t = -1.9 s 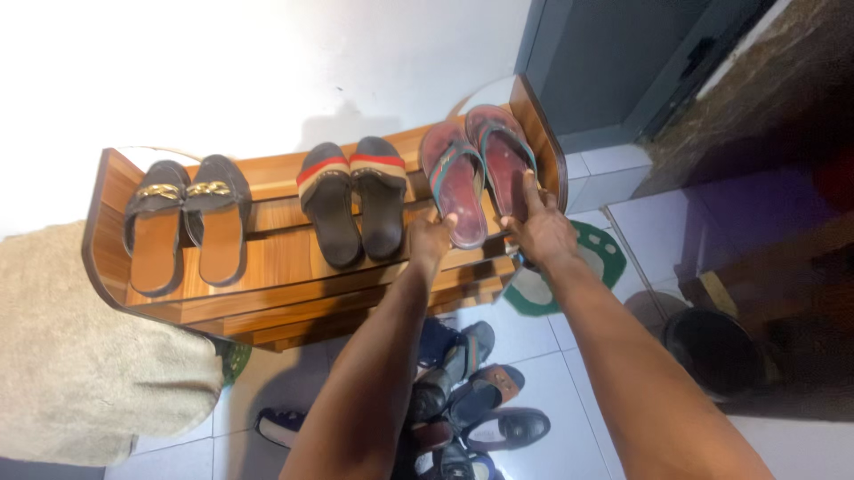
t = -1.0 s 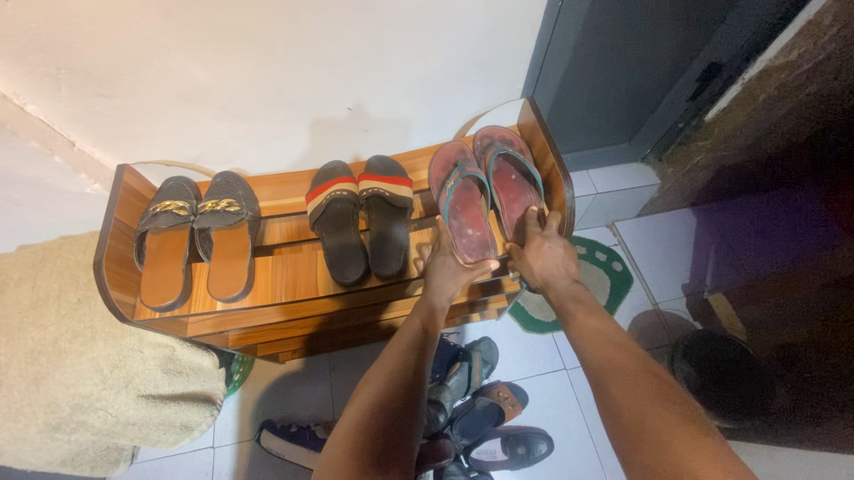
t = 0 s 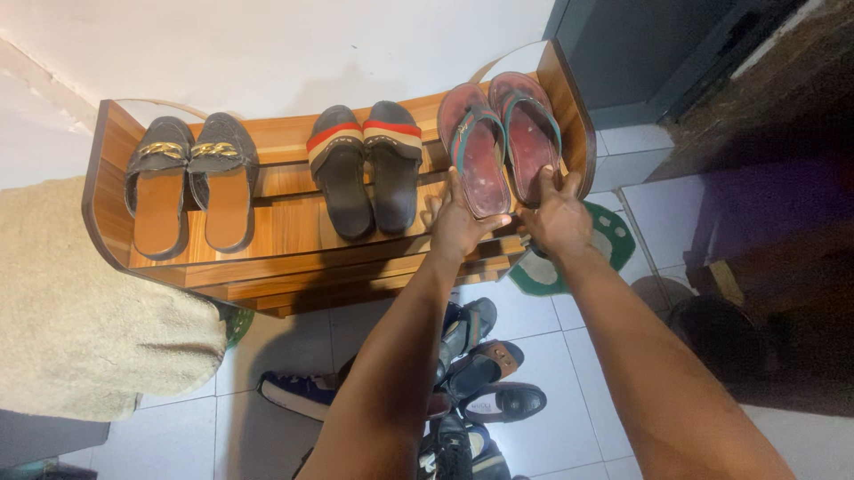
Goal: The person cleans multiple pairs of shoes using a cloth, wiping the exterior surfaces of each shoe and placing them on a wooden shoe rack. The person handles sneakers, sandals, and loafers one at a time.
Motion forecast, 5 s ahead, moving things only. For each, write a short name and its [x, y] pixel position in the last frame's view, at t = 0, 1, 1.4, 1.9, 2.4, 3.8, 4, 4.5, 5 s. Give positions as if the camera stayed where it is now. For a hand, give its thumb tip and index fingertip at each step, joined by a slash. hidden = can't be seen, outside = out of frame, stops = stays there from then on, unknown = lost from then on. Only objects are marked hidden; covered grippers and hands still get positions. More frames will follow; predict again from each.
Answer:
black buckled slide sandal: hidden [386, 426] [386, 426] [386, 426] [386, 426] [397, 465] [386, 470] [369, 472] [375, 445]
checkered cloth: hidden [399, 460] outside outside outside [429, 465] [453, 456] [405, 462] outside
dark red flip-flop: [528, 136] [540, 163] [540, 163] hidden hidden hidden hidden hidden hidden
left hand: [512, 222]/[448, 166] outside/[405, 476] outside outside outside [384, 475]/[384, 430] [367, 471]/[390, 443] [339, 456]/[373, 455] [365, 453]/[389, 448]
right hand: [521, 211]/[550, 163] [408, 462]/[401, 446] outside/[404, 476] outside outside outside/[436, 427] [444, 455]/[450, 419] [400, 477]/[404, 449] outside

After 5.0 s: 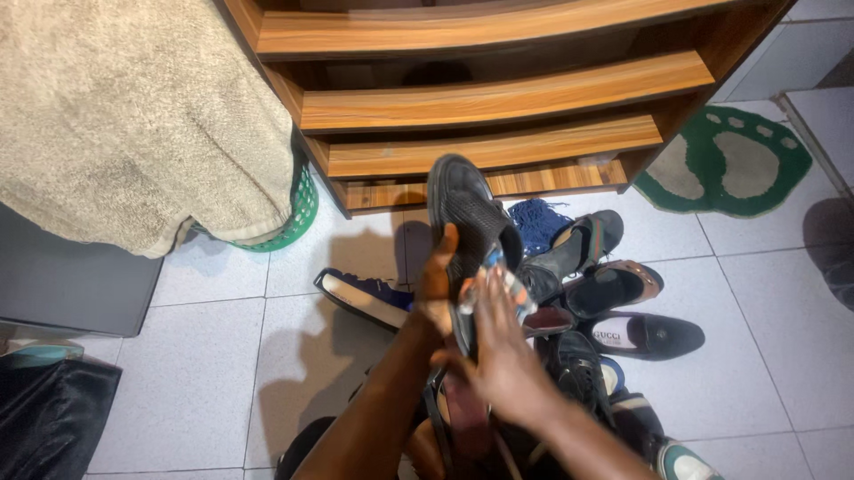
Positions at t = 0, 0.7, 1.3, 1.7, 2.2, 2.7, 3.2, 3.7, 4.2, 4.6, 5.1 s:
black buckled slide sandal: [467, 233] [460, 247] [504, 316] [505, 288] [520, 297] [527, 302] [481, 235] [427, 223] [406, 237] [480, 251] [507, 230]
checkered cloth: [496, 287] [525, 287] [537, 254] [568, 259] [578, 246] [588, 207] [510, 279] [466, 323] [470, 307] [518, 274] [519, 274]
left hand: [457, 228]/[490, 236] [464, 233]/[461, 221] [517, 280]/[521, 251] [493, 279]/[507, 256] [520, 288]/[536, 257] [529, 291]/[534, 266] [453, 229]/[507, 252] [419, 218]/[406, 194] [349, 224]/[391, 197] [442, 234]/[471, 227] [485, 245]/[487, 243]
right hand: [448, 330]/[476, 262] [549, 258]/[535, 240] [542, 250]/[539, 235] [569, 237]/[578, 228] [577, 234]/[578, 221] [584, 226]/[580, 214] [500, 302]/[500, 266] [489, 326]/[480, 313] [484, 309]/[477, 267] [516, 277]/[529, 232] [512, 287]/[553, 222]

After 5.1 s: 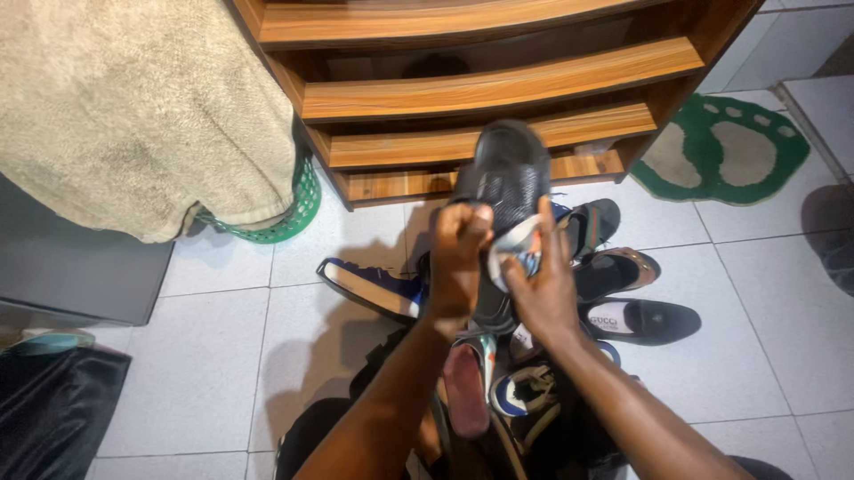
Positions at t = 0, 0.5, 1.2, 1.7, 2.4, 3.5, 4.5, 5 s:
black buckled slide sandal: [504, 207] [484, 205] [529, 265] [512, 282] [530, 293] [533, 88] [529, 11] [518, 4]
checkered cloth: [516, 249] [488, 263] [586, 219] [562, 185] [564, 198] [566, 193] [508, 111] [495, 104]
left hand: [483, 219]/[485, 220] [473, 217]/[491, 212] [533, 318]/[519, 299] [508, 282]/[527, 268] [541, 303]/[545, 251] [538, 123]/[486, 88] [457, 62]/[449, 3] [470, 30]/[453, 8]
right hand: [509, 263]/[548, 198] [505, 252]/[517, 205] [567, 201]/[580, 194] [538, 202]/[562, 176] [570, 181]/[559, 188] [566, 150]/[581, 122] [501, 79]/[542, 24] [492, 55]/[524, 17]

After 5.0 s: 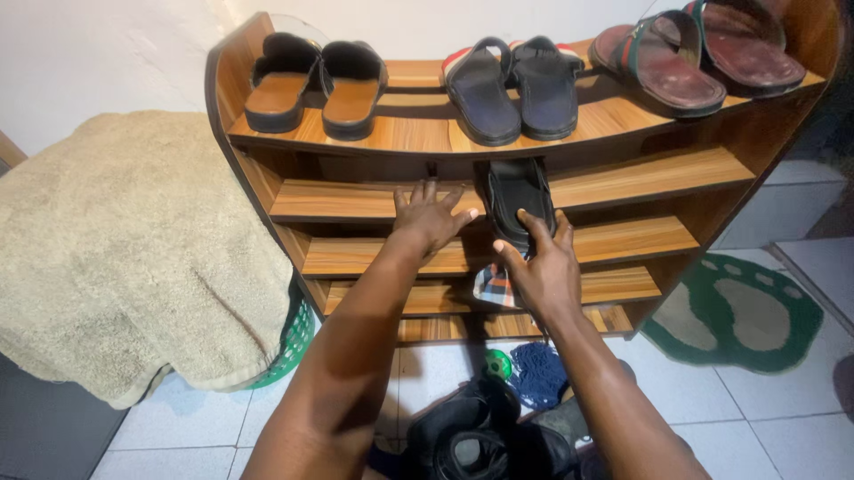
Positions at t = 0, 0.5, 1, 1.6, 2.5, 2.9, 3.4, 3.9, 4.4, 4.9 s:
black buckled slide sandal: [518, 203] [535, 192] [528, 186] [555, 201] stops
black buckled slide sandal: [456, 411] [456, 411] [456, 411] [456, 411] [490, 407] [472, 396] [466, 392] [605, 397] [588, 400] [569, 392]
checkered cloth: [496, 285] [520, 261] [520, 258] [539, 403] outside outside outside outside outside [618, 432]
left hand: [473, 211]/[459, 187] [474, 212]/[460, 187] [474, 212]/[461, 185] [480, 236]/[465, 195] [505, 400]/[494, 360] [472, 399]/[462, 388] [494, 405]/[488, 402] [580, 410]/[578, 397] [544, 353]/[590, 377] [533, 360]/[587, 377]
right hand: [494, 244]/[523, 211] [515, 214]/[540, 185] [513, 211]/[554, 166] [532, 350]/[566, 285] outside/[664, 472] outside outside/[547, 459] [571, 446]/[590, 401] [609, 457]/[622, 411] outside/[576, 431]

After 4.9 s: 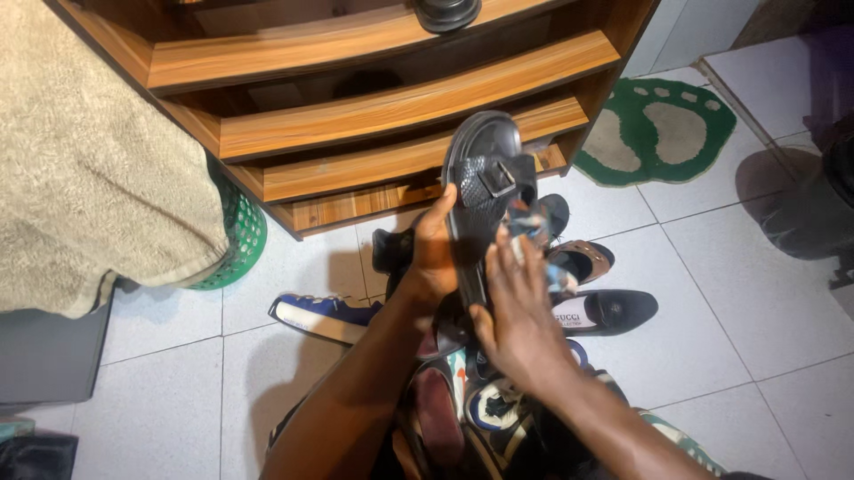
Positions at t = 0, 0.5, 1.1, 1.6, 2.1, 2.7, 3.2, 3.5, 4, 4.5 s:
black buckled slide sandal: [486, 213] [521, 248] [498, 237] [495, 276] [518, 264] [515, 273] [509, 237] [525, 273] [534, 265] [508, 240]
checkered cloth: [536, 243] [540, 164] [590, 190] [536, 169] [600, 172] [623, 165] [575, 203] [608, 150] [608, 201] [573, 199]
left hand: [451, 192]/[503, 198] [477, 206]/[521, 203] [493, 215]/[486, 193] [525, 237]/[532, 222] [518, 245]/[531, 219] [541, 248]/[538, 210] [462, 183]/[514, 199] [520, 219]/[556, 225] [522, 228]/[543, 220] [459, 198]/[505, 210]
right hand: [489, 305]/[501, 250] [473, 264]/[487, 249] [572, 203]/[579, 190] [555, 243]/[535, 212] [572, 212]/[593, 193] [576, 216]/[583, 193] [571, 204]/[570, 194] [574, 220]/[583, 171] [591, 223]/[592, 199] [560, 229]/[557, 213]

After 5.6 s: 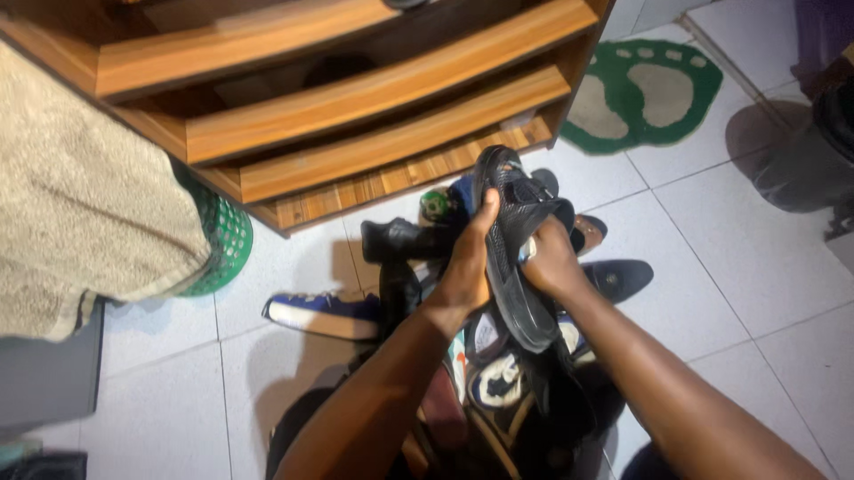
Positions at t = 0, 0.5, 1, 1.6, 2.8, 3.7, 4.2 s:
black buckled slide sandal: [516, 247] [439, 206] [417, 209] [428, 190] [490, 216] [514, 248] [508, 246]
checkered cloth: [528, 248] [467, 256] [476, 263] [497, 252] [543, 231] [581, 185] [586, 184]
left hand: [484, 206]/[521, 199] [421, 165]/[397, 155] [364, 178]/[397, 162] [372, 160]/[418, 138] [456, 187]/[491, 179] [499, 203]/[522, 197] [473, 201]/[512, 214]
right hand: [503, 239]/[495, 222] [489, 246]/[482, 214] [487, 264]/[488, 250] [507, 239]/[509, 239] [455, 264]/[474, 261] [580, 176]/[574, 157] [562, 181]/[554, 174]

